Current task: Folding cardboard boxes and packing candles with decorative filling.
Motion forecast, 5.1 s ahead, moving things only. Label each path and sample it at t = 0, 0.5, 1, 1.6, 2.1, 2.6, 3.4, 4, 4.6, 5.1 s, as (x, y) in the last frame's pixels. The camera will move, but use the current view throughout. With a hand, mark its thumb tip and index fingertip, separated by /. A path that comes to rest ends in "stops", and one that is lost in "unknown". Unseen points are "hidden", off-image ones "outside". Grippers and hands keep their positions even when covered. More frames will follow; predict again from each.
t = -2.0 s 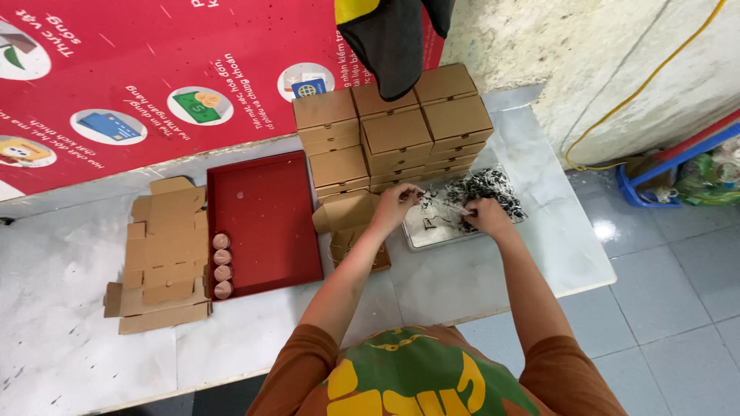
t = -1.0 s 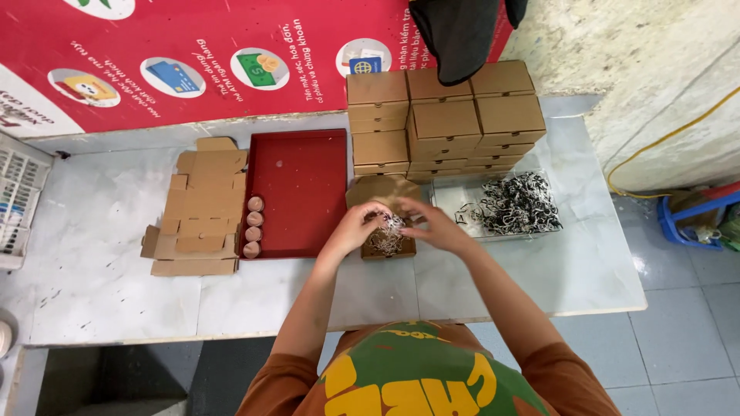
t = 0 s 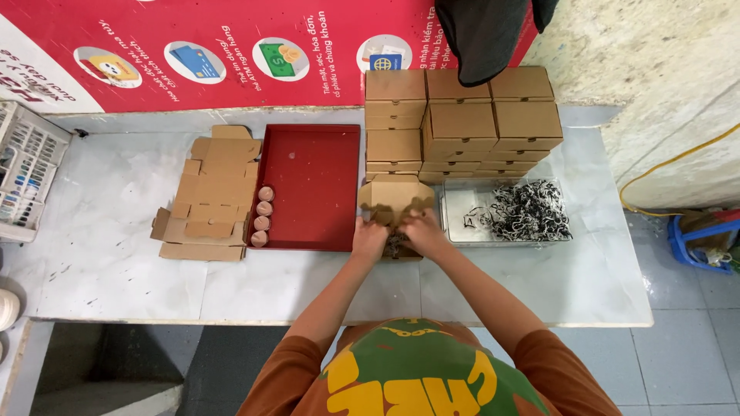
small clear plastic bag: hidden hidden hidden hidden (463, 213) (471, 196) (376, 197) (320, 208) (289, 225) (210, 166)
left hand: (377, 236)/(382, 233) (392, 251)/(389, 246) (377, 264)/(377, 258) (371, 260)/(377, 254) (368, 262)/(376, 248) (371, 254)/(373, 231) (362, 194)/(356, 153) (319, 205)/(316, 197) (278, 207)/(278, 201) (202, 177)/(201, 169)
right hand: (402, 246)/(401, 231) (419, 243)/(409, 246) (403, 272)/(401, 262) (402, 259)/(400, 256) (473, 210)/(476, 204) (477, 199)/(477, 196) (384, 209)/(384, 203) (331, 212)/(331, 183) (300, 215)/(292, 183) (286, 206)/(280, 186)

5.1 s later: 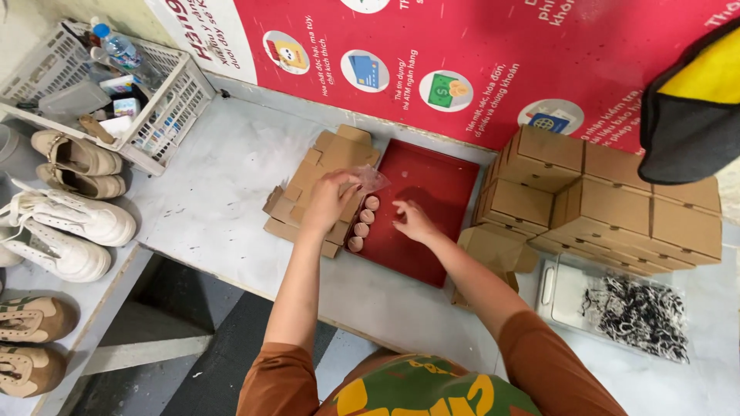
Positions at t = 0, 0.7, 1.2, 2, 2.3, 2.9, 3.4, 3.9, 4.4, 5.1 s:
small brown cardboard box: (490, 267) (490, 267) (490, 267) (490, 267) (490, 267) (490, 267) (498, 286) (511, 294) (503, 268) (505, 261)
clump of shredded paper: (477, 290) (477, 290) (477, 290) (477, 290) (477, 290) (477, 290) (483, 289) (489, 293) (483, 263) hidden
small clear plastic bag: (368, 180) (383, 199) (469, 242) (506, 252) (508, 264) (491, 289) (492, 292) (504, 300) (497, 269) hidden
round pink candle: (371, 202) (422, 203) (464, 233) hidden hidden hidden (493, 296) (508, 306) (497, 274) hidden
left hand: (357, 188)/(359, 181) (373, 206)/(380, 200) (458, 261)/(467, 255) (487, 250)/(491, 245) (482, 259)/(481, 245) (473, 285)/(466, 281) (474, 330)/(472, 263) (489, 333)/(486, 269) (470, 291)/(465, 233) (479, 273)/(470, 228)
right hand: (394, 224)/(394, 203) (424, 213)/(427, 194) (483, 245)/(467, 223) (522, 290)/(517, 271) (538, 283)/(536, 277) (516, 297)/(521, 296) (520, 297)/(523, 285) (547, 290)/(567, 276) (561, 286)/(547, 257) (524, 278)/(544, 250)

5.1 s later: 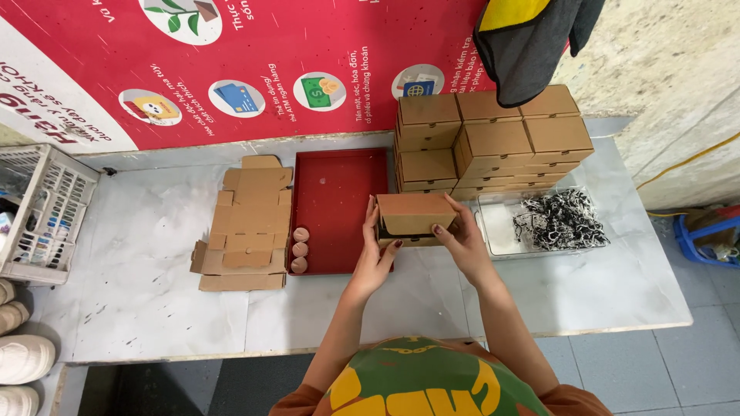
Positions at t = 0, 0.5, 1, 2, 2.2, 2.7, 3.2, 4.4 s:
small brown cardboard box: (415, 220) (409, 216) (431, 163) (429, 154) stops
foldable brown cardboard box: (251, 223) (251, 223) (251, 223) (251, 223) (244, 220) (244, 219) (338, 211) (416, 218)
left hand: (399, 239)/(376, 203) (385, 228)/(381, 212) (414, 177)/(399, 152) (278, 219)/(276, 207) (280, 239)/(271, 224) (257, 231)/(255, 238) (354, 251)/(356, 236) (398, 266)/(383, 238)
right hand: (437, 228)/(444, 197) (439, 225)/(450, 206) (448, 176)/(456, 177) (349, 221)/(345, 211) (300, 255)/(282, 235) (292, 246)/(283, 236) (364, 220)/(364, 217) (441, 258)/(439, 242)

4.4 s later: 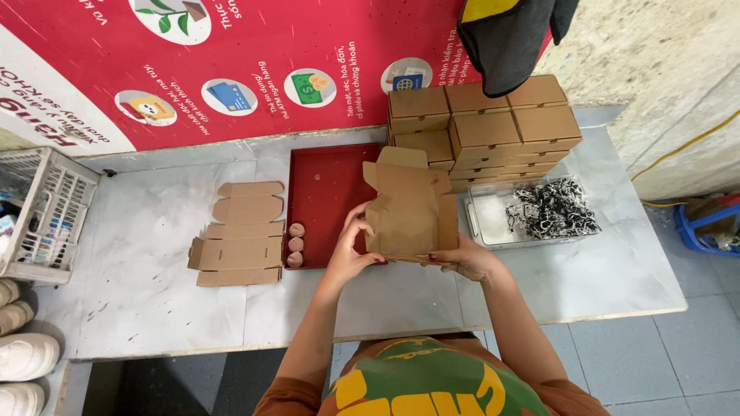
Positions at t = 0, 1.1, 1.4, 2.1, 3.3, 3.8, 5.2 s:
foldable brown cardboard box: (408, 214) (428, 233) (426, 225) (404, 206) (422, 222) (426, 236) (426, 236)
clump of shredded paper: hidden hidden hidden hidden (523, 208) (534, 204) (476, 188)
left hand: (389, 262)/(375, 234) (401, 299)/(392, 202) (412, 280)/(409, 222) (391, 233)/(386, 200) (405, 238)/(387, 222) (437, 228)/(416, 202) (466, 189)/(475, 177)
right hand: (434, 253)/(432, 237) (452, 251)/(455, 204) (454, 244)/(454, 199) (433, 220)/(433, 192) (516, 217)/(528, 198) (533, 202)/(535, 197) (465, 213)/(461, 199)

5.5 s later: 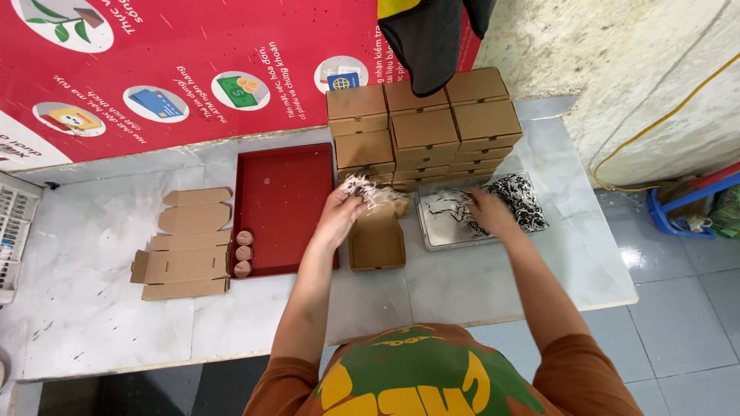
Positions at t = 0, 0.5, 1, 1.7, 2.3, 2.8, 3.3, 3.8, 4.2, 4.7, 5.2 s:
clump of shredded paper: (369, 194) (376, 242) (379, 252) (378, 249) (376, 244) stops
small clear plastic bag: hidden hidden hidden hidden (438, 216) (445, 212) (448, 208) (405, 214) (352, 226) (306, 247) (223, 208)
left hand: (360, 197)/(365, 184) (371, 247)/(376, 228) (367, 248)/(370, 245) (386, 266)/(376, 252) (402, 260)/(389, 242) (417, 228)/(403, 204) (437, 200)/(437, 198) (397, 209)/(397, 208) (347, 221)/(346, 220) (289, 230)/(288, 223) (210, 212)/(207, 210)
right hand: (467, 202)/(468, 191) (485, 206)/(484, 181) (391, 252)/(386, 242) (399, 234)/(383, 238) (447, 214)/(459, 213) (467, 201)/(465, 203) (467, 208)/(464, 198) (419, 210)/(416, 183) (366, 219)/(366, 208) (302, 239)/(297, 222) (273, 254)/(262, 237)

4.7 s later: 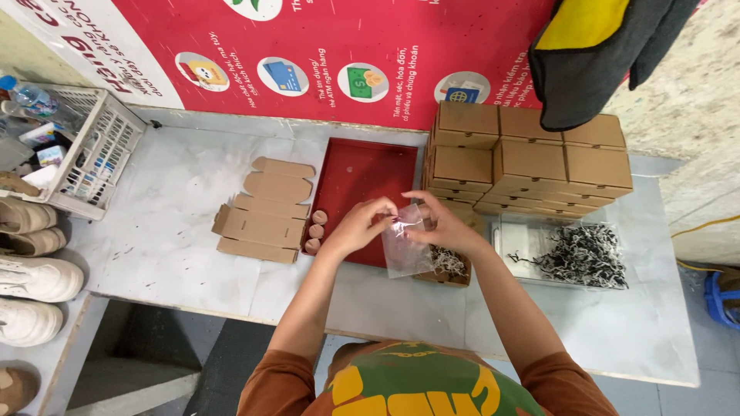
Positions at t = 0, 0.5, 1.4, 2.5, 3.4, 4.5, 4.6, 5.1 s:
foldable brown cardboard box: (446, 255) (446, 255) (446, 255) (446, 255) (446, 255) (445, 260) (446, 256) (439, 220)
clump of shredded paper: (446, 261) (446, 261) (446, 261) (446, 261) (446, 261) (447, 256) (447, 250) (438, 216)
small clear plastic bag: (406, 243) (331, 184) (326, 182) (426, 211) (453, 238) (443, 271) (443, 265) (435, 234)
round pink candle: (319, 217) (319, 217) (382, 199) (413, 214) hidden (445, 275) (447, 270) (442, 236)
left hand: (392, 222)/(393, 215) (319, 184)/(316, 182) (317, 191)/(321, 186) (402, 208)/(404, 201) (429, 236)/(427, 233) (420, 254)/(418, 243) (423, 264)/(416, 234) (418, 266)/(406, 199)
right hand: (405, 234)/(402, 216) (349, 237)/(342, 218) (381, 210)/(383, 192) (450, 230)/(448, 215) (480, 246)/(479, 242) (480, 269)/(478, 253) (483, 267)/(476, 250) (488, 217)/(474, 210)

